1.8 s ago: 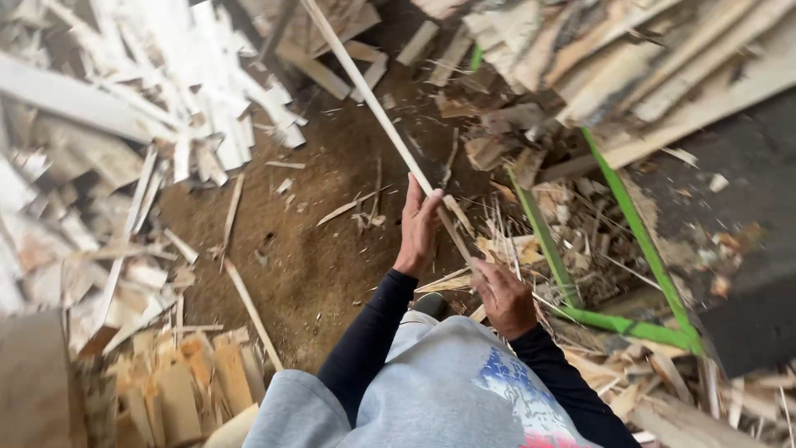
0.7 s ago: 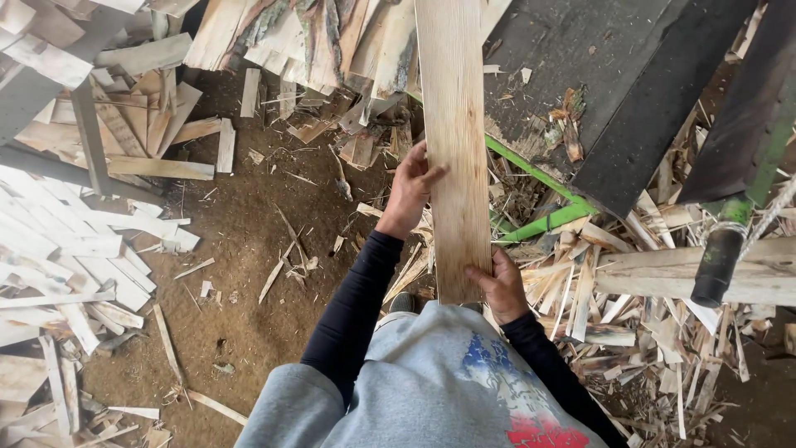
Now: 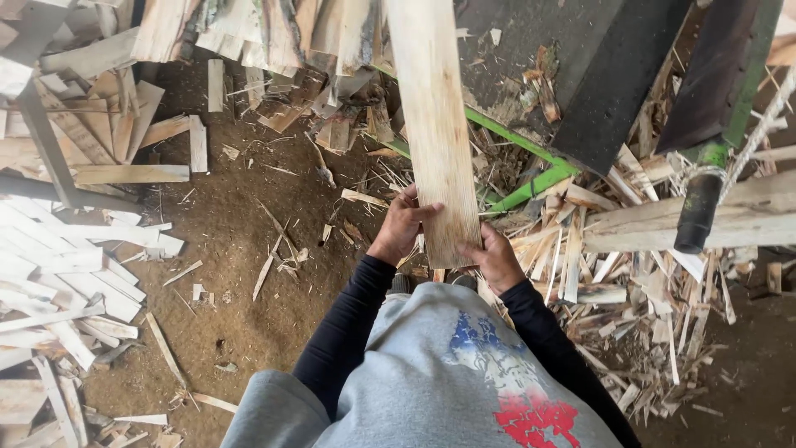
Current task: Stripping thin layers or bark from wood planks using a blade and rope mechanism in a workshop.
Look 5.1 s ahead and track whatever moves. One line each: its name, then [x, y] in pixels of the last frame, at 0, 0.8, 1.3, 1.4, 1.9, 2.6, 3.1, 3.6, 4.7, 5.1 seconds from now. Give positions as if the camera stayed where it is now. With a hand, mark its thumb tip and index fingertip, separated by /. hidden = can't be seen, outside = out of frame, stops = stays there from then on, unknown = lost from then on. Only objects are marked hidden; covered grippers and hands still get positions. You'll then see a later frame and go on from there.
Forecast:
brown-stained veneer strip: hidden hidden hidden hidden [751, 220] [751, 220] [757, 221] outside outside [768, 103]
green cutter blade lever with black handle: [734, 75] [734, 75] [734, 75] [734, 75] [734, 75] hidden hidden [771, 155] outside outside
left hand: [441, 207]/[443, 187] [142, 285]/[170, 267] [452, 254]/[450, 245] [484, 249]/[481, 236] outside unknown
right hand: [459, 244]/[460, 220] [311, 333]/[291, 302] [472, 320]/[474, 315] [485, 326]/[486, 322] [549, 300]/[547, 295] [599, 224]/[599, 222] [600, 217]/[598, 221] [662, 226]/[657, 232] [764, 248]/[769, 230] [680, 317]/[690, 294]

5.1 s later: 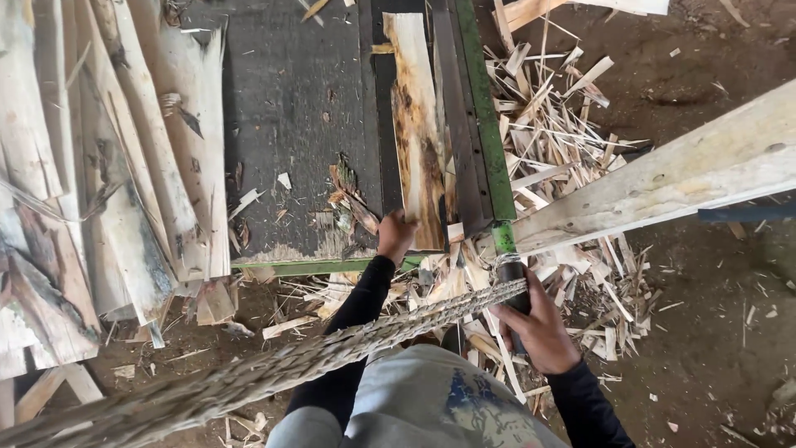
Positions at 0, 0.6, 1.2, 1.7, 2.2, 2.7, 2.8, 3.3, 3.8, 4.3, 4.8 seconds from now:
brown-stained veneer strip: [417, 131] [430, 123] [408, 114] [383, 103] [398, 131] [400, 117] [404, 113] [426, 106] [405, 119] [390, 165] [335, 223]
green cutter blade lever with black handle: [479, 112] [486, 135] [479, 133] [476, 121] [481, 111] [469, 110] [469, 111] [489, 121] [476, 131] [480, 128] [497, 144]
left hand: [420, 221]/[414, 219] [429, 201]/[419, 200] [403, 202]/[398, 193] [388, 222]/[378, 212] [396, 240]/[397, 247] [414, 215]/[405, 190] [418, 210]/[409, 183] [434, 189]/[428, 165] [406, 227]/[409, 199] [409, 268]/[405, 248] [397, 277]/[395, 258]
right hand: [497, 310]/[507, 270] [502, 309]/[508, 283] [485, 310]/[497, 286] [487, 314]/[496, 292] [497, 302]/[495, 300] [493, 301]/[490, 279] [488, 298]/[496, 269] [506, 290]/[518, 261] [486, 297]/[504, 275] [502, 286]/[487, 276] [444, 337]/[440, 308]

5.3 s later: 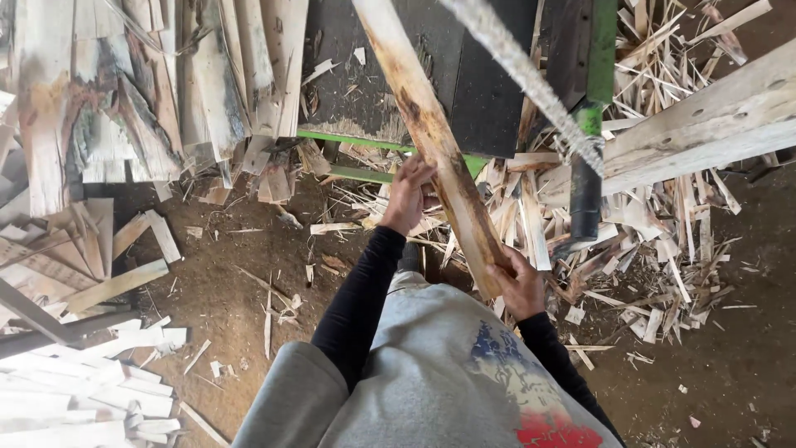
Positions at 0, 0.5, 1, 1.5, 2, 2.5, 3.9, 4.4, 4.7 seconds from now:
brown-stained veneer strip: [425, 124] [412, 144] [312, 199] [234, 245] outside hidden hidden hidden hidden
veneer sheet with bark streak and yellow notched end: hidden hidden hidden hidden hidden [46, 53] outside outside outside
left hand: [431, 165]/[432, 156] [415, 163]/[407, 149] [285, 191]/[283, 185] [187, 256]/[189, 254] outside [181, 288]/[180, 288] [81, 197]/[100, 202] [97, 207]/[97, 214] [87, 189]/[95, 186]
right hand: [490, 266]/[500, 246] [494, 266]/[498, 251] [474, 245]/[477, 239] [408, 236]/[409, 228] [132, 366]/[121, 354] [238, 264]/[235, 257] [115, 99]/[154, 87] [115, 37]/[130, 20] [155, 50]/[177, 35]

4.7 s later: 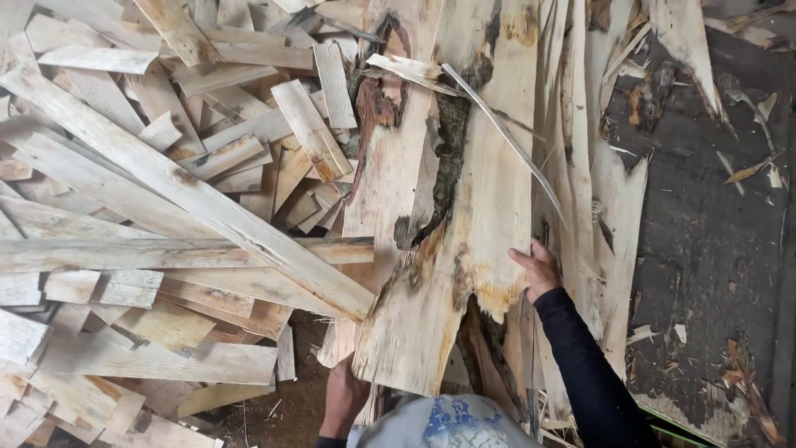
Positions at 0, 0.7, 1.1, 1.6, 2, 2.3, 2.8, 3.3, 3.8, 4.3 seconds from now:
veneer sheet with bark streak and yellow notched end: [473, 187] [567, 181] [674, 173] [640, 187] [664, 197] [678, 201] [655, 185] stops
wide pale rectangular veneer sheet: [423, 137] [423, 137] [423, 137] [423, 137] [423, 137] [423, 137] [464, 123] [474, 114] [484, 142] [512, 159]
left hand: [364, 359]/[361, 349] [444, 337]/[443, 330] [449, 323]/[450, 324] [450, 322]/[453, 327] [466, 336]/[472, 337] [462, 330]/[473, 322] [390, 324]/[386, 307] [397, 310]/[389, 292] [425, 260]/[417, 250] [460, 265]/[454, 257]
right hand: [514, 248]/[523, 232] [596, 225]/[606, 195] [660, 255]/[675, 224] [611, 272]/[609, 268] [640, 279]/[659, 273] [690, 281]/[734, 274] [492, 236]/[517, 218] [516, 222]/[520, 217] [511, 249]/[521, 243] [556, 287]/[561, 294]

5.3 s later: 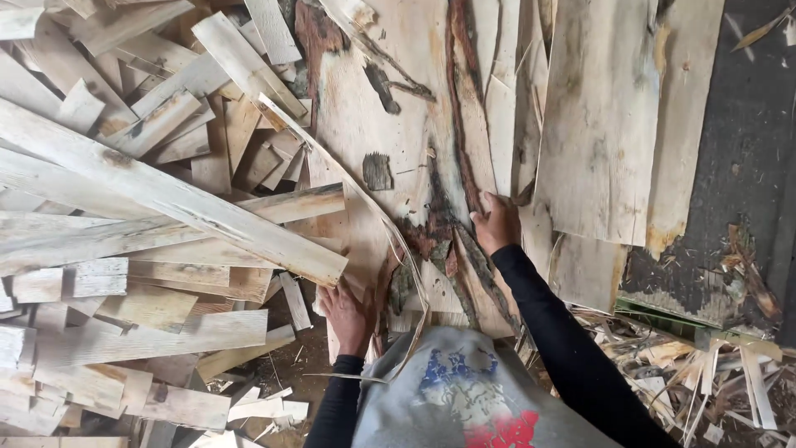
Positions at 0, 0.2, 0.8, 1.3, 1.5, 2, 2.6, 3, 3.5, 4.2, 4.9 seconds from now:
forked veneer sheet with dark oval knot: [398, 143] [399, 141] [401, 133] [393, 120] [397, 123] [444, 116] [436, 118] [506, 99] [435, 95] [434, 111] [417, 131]
bark-edged veneer sheet with oval hole: hidden hidden hidden hidden hidden hidden hidden [390, 135] [357, 154] [254, 124] [243, 142]
left hand: [372, 286]/[339, 271] [366, 287]/[332, 273] [343, 283]/[335, 282] [357, 285]/[358, 286] [358, 285]/[358, 287] [371, 278]/[363, 272] [363, 278]/[364, 270] [364, 279]/[369, 282] [356, 268]/[366, 277] [309, 308]/[311, 314] [349, 233]/[319, 210]
right hand: [475, 213]/[487, 193] [465, 207]/[479, 184] [459, 171]/[478, 162] [437, 167]/[462, 170] [452, 163]/[476, 163] [503, 182]/[513, 178] [506, 164]/[513, 161] [595, 137]/[607, 130] [502, 100]/[503, 89] [402, 207]/[413, 173] [489, 235]/[497, 232]

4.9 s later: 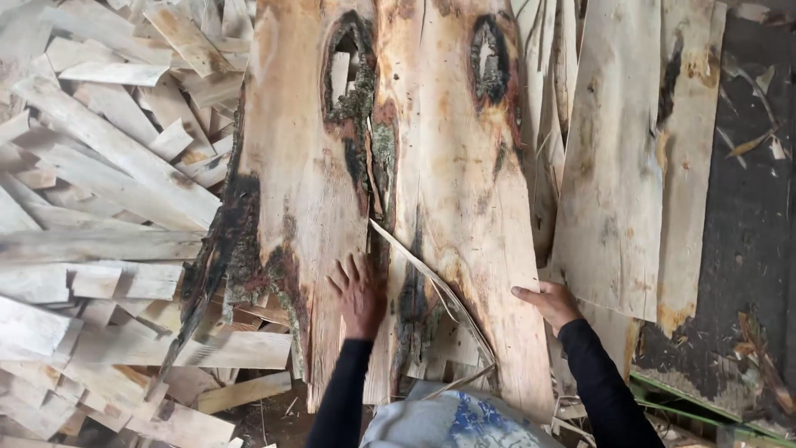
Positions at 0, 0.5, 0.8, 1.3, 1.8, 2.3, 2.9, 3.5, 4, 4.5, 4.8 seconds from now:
forked veneer sheet with dark oval knot: [454, 193] [519, 177] [531, 174] [548, 170] [553, 150] [553, 150] [553, 150] [553, 150] [553, 150] [546, 179] [551, 183]
bark-edged veneer sheet with oval hole: [305, 187] [316, 170] [322, 166] [321, 157] [321, 145] [322, 110] [243, 116] [266, 168] stops
left hand: [384, 276]/[360, 251] [376, 249]/[351, 232] [374, 250]/[350, 233] [369, 249]/[348, 229] [400, 173]/[376, 162] [440, 31]/[410, 16] [337, 27]/[335, 25] [482, 184]/[470, 156] [522, 331]/[505, 287] [521, 324]/[487, 302] [523, 329]/[515, 323]
right hand: [516, 294]/[523, 293] [617, 266]/[620, 263] [635, 269]/[648, 270] [663, 264]/[686, 265] [503, 178]/[527, 145] [465, 129]/[495, 92] [466, 133]/[494, 99] [478, 136]/[500, 106] [590, 261]/[628, 244] [660, 331]/[696, 317] [697, 324]/[700, 311]

